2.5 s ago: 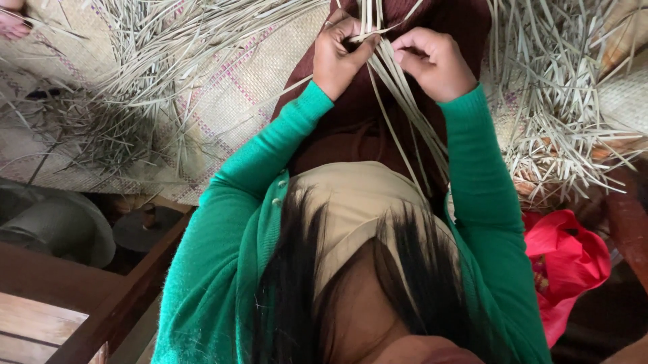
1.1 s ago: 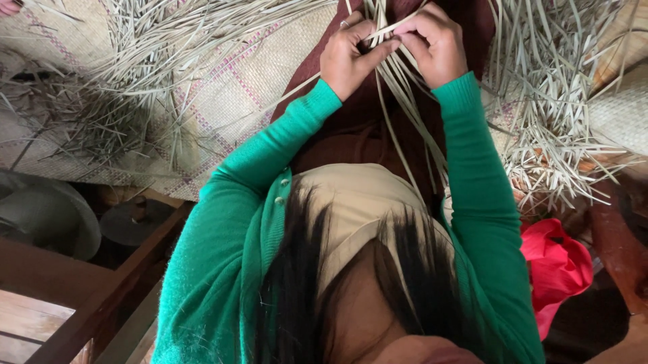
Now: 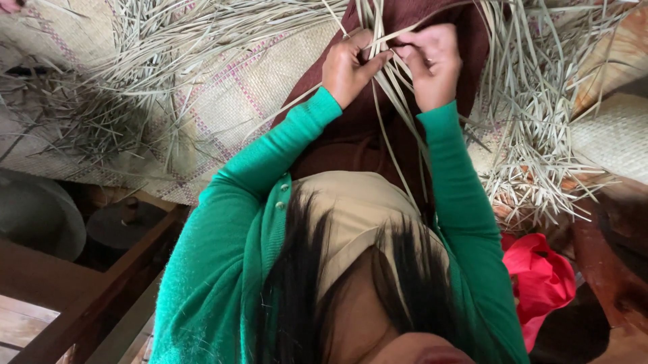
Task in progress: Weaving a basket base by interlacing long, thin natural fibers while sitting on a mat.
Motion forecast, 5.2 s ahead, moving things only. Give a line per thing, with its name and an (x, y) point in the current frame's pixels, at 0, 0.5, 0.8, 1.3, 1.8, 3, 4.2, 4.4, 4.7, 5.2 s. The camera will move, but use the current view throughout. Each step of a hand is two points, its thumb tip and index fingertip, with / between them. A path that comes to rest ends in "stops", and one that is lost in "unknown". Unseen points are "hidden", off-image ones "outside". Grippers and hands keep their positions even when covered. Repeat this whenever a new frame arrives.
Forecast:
left hand: (385, 58)/(376, 52) (390, 64)/(381, 42) (376, 63)/(378, 57) (366, 59)/(367, 56) (367, 60)/(371, 57) (368, 56)/(376, 54) stops
right hand: (408, 52)/(418, 38) (405, 47)/(402, 46) (406, 49)/(405, 50) (399, 53)/(402, 34) (378, 57)/(378, 48) (383, 57)/(379, 52) (386, 32)/(396, 36) (382, 38)/(390, 35) (383, 43)/(381, 36) (377, 69)/(376, 62)

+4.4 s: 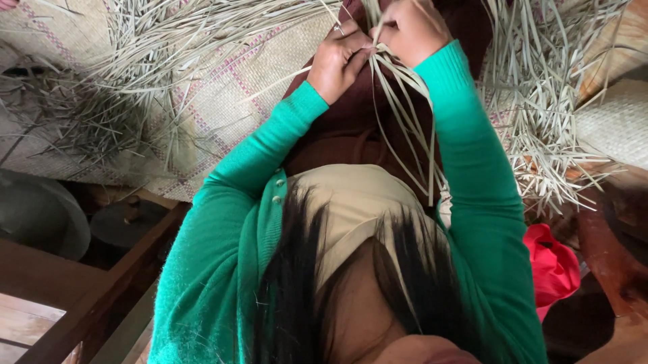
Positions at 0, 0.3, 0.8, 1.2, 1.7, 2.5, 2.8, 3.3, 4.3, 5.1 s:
left hand: (369, 52)/(373, 47) (367, 53)/(365, 51) (367, 48)/(372, 45) (373, 45)/(370, 42) (378, 57)/(374, 40) (373, 48)/(378, 38) (376, 51)/(382, 38) (372, 48)/(381, 40) (372, 43)/(376, 24) (378, 51)/(381, 39)
right hand: (379, 32)/(387, 28) (378, 36)/(377, 30) (373, 63)/(372, 56) (383, 60)/(394, 53) (386, 46)/(384, 46) (391, 28)/(392, 29) (386, 35)/(385, 27) (380, 36)/(380, 35) (392, 64)/(400, 49) (394, 47)/(391, 47)

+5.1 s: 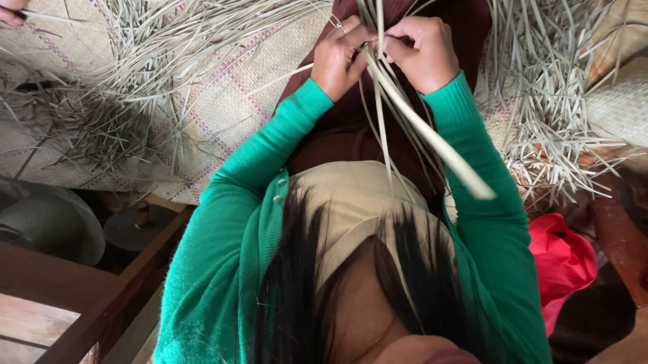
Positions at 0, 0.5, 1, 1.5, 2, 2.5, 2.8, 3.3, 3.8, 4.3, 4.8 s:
left hand: (371, 48)/(373, 36) (373, 37)/(366, 41) (368, 39)/(366, 39) (366, 39)/(364, 39) (364, 38)/(351, 36) (367, 42)/(362, 34) (370, 41)/(365, 28) (367, 44)/(361, 30) stops
right hand: (386, 43)/(384, 43) outside (384, 27)/(389, 34) (381, 51)/(373, 45) (392, 42)/(397, 36) (385, 40)/(385, 39) (386, 42)/(384, 42) (384, 43)/(382, 34) (368, 63)/(365, 45) (385, 45)/(380, 40) (374, 43)/(378, 41)

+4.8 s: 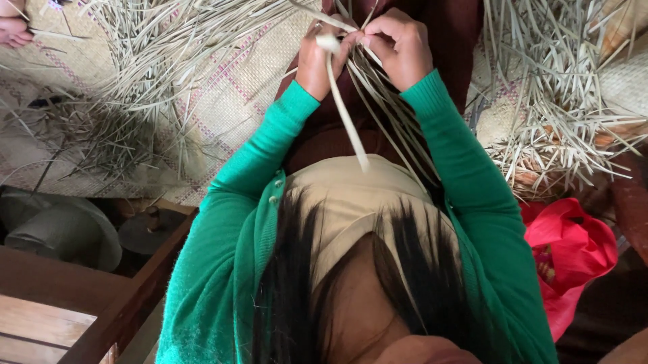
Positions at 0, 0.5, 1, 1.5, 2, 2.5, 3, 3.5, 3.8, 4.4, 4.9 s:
partly woven fiber basket base: (359, 41) (351, 39) (353, 39) (346, 44) (342, 52) (338, 52) (343, 48) (343, 42) (340, 45) (341, 36) (344, 44)
left hand: (358, 38)/(349, 29) (349, 31)/(341, 20) (351, 43)/(347, 32) (352, 25)/(345, 45) (361, 23)/(339, 11) (319, 69)/(327, 52) (328, 52)/(327, 40) (336, 42)/(329, 33) (352, 55)/(349, 28) (360, 46)/(355, 17) (357, 52)/(357, 24)
right hand: (364, 39)/(367, 37) (366, 32)/(369, 29) (370, 41)/(366, 38) (345, 63)/(365, 43) (345, 69)/(362, 30) (345, 65)/(364, 29) (349, 61)/(366, 24) (350, 63)/(372, 21) (353, 73)/(370, 31) (395, 127)/(398, 75) (459, 10)/(460, 5)

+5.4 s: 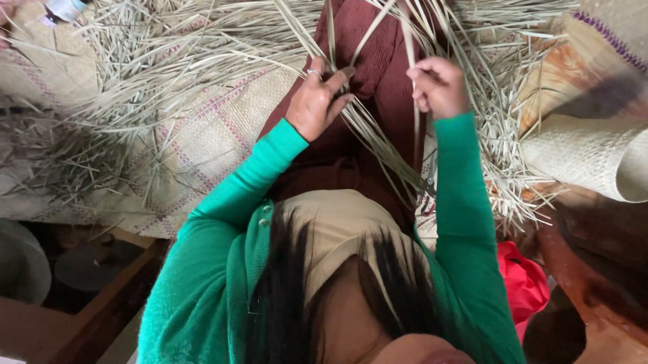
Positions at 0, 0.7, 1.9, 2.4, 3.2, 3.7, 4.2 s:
partly woven fiber basket base: (338, 89) (319, 99) stops
single long pale fiber strip: (410, 51) (381, 85) (374, 66) (383, 62) (357, 144) (354, 87) (338, 93)
left hand: (347, 97)/(352, 68) (389, 56)/(408, 81) outside (387, 84)/(390, 81) (359, 67)/(368, 70) (324, 2)/outside outside
right hand: (413, 71)/(411, 74) (381, 121)/(381, 127) (377, 105)/(374, 98) (391, 88)/(385, 85) (388, 139)/(383, 144) (375, 136)/(370, 126) (356, 159)/(354, 159)

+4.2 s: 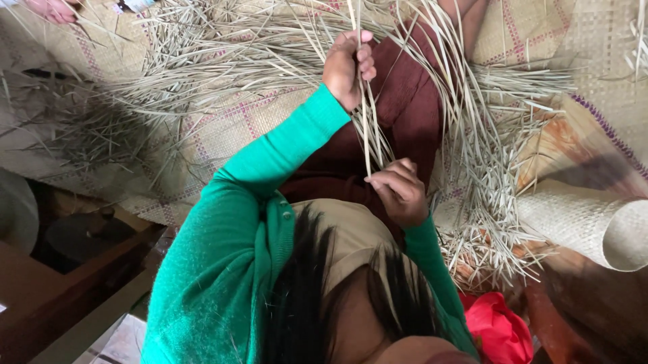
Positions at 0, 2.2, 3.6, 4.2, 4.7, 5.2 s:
partly woven fiber basket base: (356, 107) (379, 113) (372, 117) (374, 116) (377, 115) (380, 113)
left hand: (353, 38)/(367, 33) (365, 103)/(381, 78) (356, 123)/(361, 120) (362, 125)/(361, 121) (361, 119)/(361, 118) (363, 119)/(362, 114)
right hand: (371, 182)/(369, 182) (385, 115)/(376, 114) (378, 113)/(369, 111) (377, 113)/(372, 110) (381, 114)/(371, 105) (383, 114)/(373, 104)

